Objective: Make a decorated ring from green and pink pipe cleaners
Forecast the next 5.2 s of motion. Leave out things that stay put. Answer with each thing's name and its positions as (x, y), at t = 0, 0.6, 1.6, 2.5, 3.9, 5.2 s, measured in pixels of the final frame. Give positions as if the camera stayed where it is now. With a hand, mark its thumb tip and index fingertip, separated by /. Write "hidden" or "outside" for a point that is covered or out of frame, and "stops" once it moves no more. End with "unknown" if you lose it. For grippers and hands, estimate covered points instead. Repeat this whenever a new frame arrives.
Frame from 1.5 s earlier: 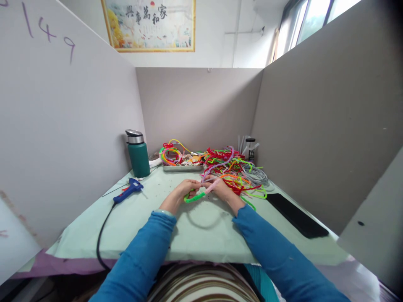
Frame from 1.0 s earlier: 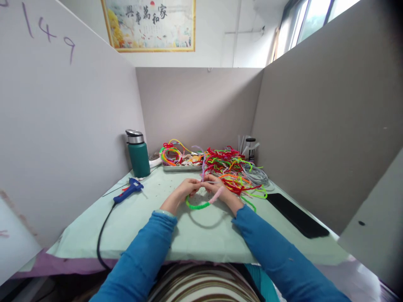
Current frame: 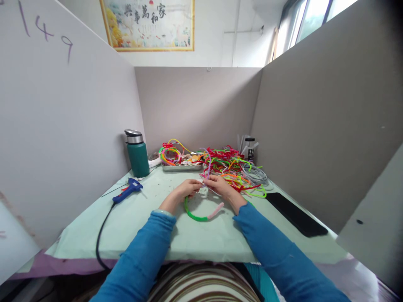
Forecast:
green and pink pipe cleaner ring: (202, 219) (202, 219) (203, 218) (204, 213) (201, 206) (204, 208)
light purple pipe cleaner: (210, 164) (214, 162) (203, 176) (211, 173) (224, 198) (204, 168)
left hand: (206, 186)/(202, 189) (205, 188)/(202, 191) (204, 186)/(203, 181) (204, 181)/(204, 179) (200, 179)/(198, 181) (205, 186)/(204, 187)
right hand: (204, 182)/(206, 184) (204, 182)/(205, 185) (204, 181)/(206, 182) (208, 175)/(209, 177) (204, 185)/(201, 182) (201, 181)/(205, 188)

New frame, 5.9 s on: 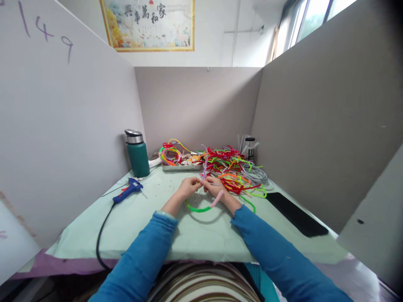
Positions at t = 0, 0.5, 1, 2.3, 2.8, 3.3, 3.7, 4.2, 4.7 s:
light purple pipe cleaner: (206, 163) (203, 163) (203, 162) (201, 171) stops
left hand: (204, 184)/(203, 186) (202, 185)/(203, 189) (202, 184)/(204, 188) (202, 183)/(199, 187) (201, 184)/(198, 187) (201, 182)/(199, 185) (202, 179)/(199, 181) (204, 182)/(202, 181) (200, 178)/(200, 178)
right hand: (201, 181)/(205, 189) (201, 181)/(205, 189) (201, 181)/(205, 189) (200, 183)/(204, 183) (199, 184)/(199, 181) (200, 183)/(197, 181) (201, 183)/(198, 184) (202, 183)/(200, 185) (201, 181)/(203, 186)

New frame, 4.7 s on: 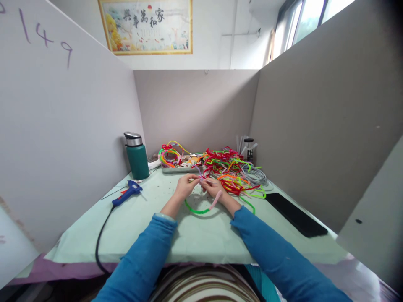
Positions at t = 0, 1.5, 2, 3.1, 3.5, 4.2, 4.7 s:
green and pink pipe cleaner ring: (203, 211) (202, 203) (202, 203) (203, 206) (203, 207) (202, 212) (202, 214)
light purple pipe cleaner: (200, 174) (215, 176) (225, 175) (188, 154) (190, 157) (188, 167) (187, 167)
left hand: (200, 179)/(199, 179) (196, 180)/(198, 177) (198, 181)/(199, 179) (200, 182)/(199, 187) (201, 184)/(200, 188) (201, 186)/(199, 186) (202, 187)/(202, 184)

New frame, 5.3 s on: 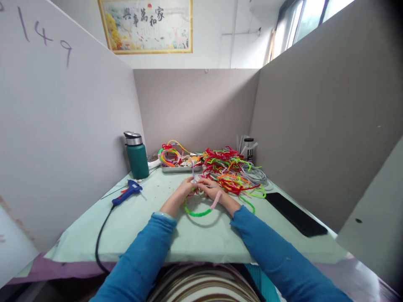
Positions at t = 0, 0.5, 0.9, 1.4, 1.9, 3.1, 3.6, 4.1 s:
green and pink pipe cleaner ring: (202, 214) (203, 215) (203, 212) (204, 213) (204, 218) (202, 204) stops
light purple pipe cleaner: (193, 169) (198, 174) (200, 176) (205, 173) (212, 159) (211, 175) (215, 177) (219, 182)
left hand: (201, 186)/(199, 179) (202, 180)/(200, 182) (201, 182)/(203, 179) (204, 181)/(205, 179) (206, 185)/(208, 182) (199, 177)/(198, 177) (197, 178)/(199, 176) (196, 179)/(198, 177)
right hand: (198, 185)/(196, 187) (199, 184)/(197, 185) (201, 181)/(199, 182) (205, 174)/(203, 182) (205, 176)/(206, 181) (204, 177)/(204, 182) (204, 178)/(199, 179) (203, 180)/(197, 181)

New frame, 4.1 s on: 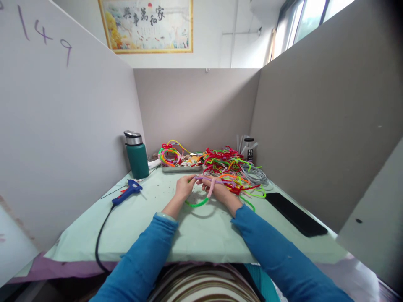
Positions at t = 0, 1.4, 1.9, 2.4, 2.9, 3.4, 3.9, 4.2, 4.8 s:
green and pink pipe cleaner ring: (201, 204) (200, 211) (200, 215) (202, 220) (203, 218) (203, 212) (202, 206) stops
light purple pipe cleaner: (220, 182) (215, 156) (213, 159) (209, 164) (205, 175) (213, 177) (210, 178) (214, 178) (224, 170)
left hand: (196, 179)/(199, 177) (202, 183)/(202, 189) (205, 185)/(202, 192) (202, 178)/(203, 184) (206, 184)/(205, 181) (203, 179)/(202, 180) (197, 177)/(197, 180) (198, 179)/(197, 182) (197, 180)/(198, 184)
right hand: (203, 180)/(198, 181) (204, 180)/(203, 180) (204, 181)/(203, 183) (203, 179)/(205, 183) (203, 179)/(204, 182) (206, 178)/(207, 179) (202, 182)/(199, 181) (202, 182)/(201, 186) (200, 183)/(202, 191)

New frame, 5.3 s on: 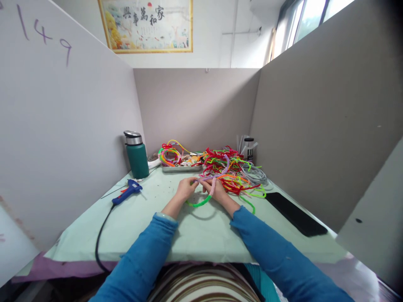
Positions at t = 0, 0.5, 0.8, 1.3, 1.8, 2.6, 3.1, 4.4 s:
green and pink pipe cleaner ring: (201, 203) (201, 203) (201, 203) (201, 203) (201, 204) (203, 208) (201, 210) (204, 219)
light purple pipe cleaner: (225, 171) (219, 173) (217, 175) (177, 172) (186, 162) (188, 171) (191, 166) (202, 178)
left hand: (199, 182)/(201, 181) (200, 183)/(200, 182) (197, 183)/(199, 182) (197, 181)/(199, 183) (198, 180)/(196, 187) (201, 180)/(199, 184) (202, 180)/(198, 185) (206, 184)/(203, 187)
right hand: (200, 182)/(203, 192) (198, 184)/(199, 189) (197, 186)/(196, 185) (199, 183)/(195, 183) (199, 183)/(201, 190) (202, 179)/(201, 182) (201, 183)/(198, 181) (203, 179)/(205, 182)

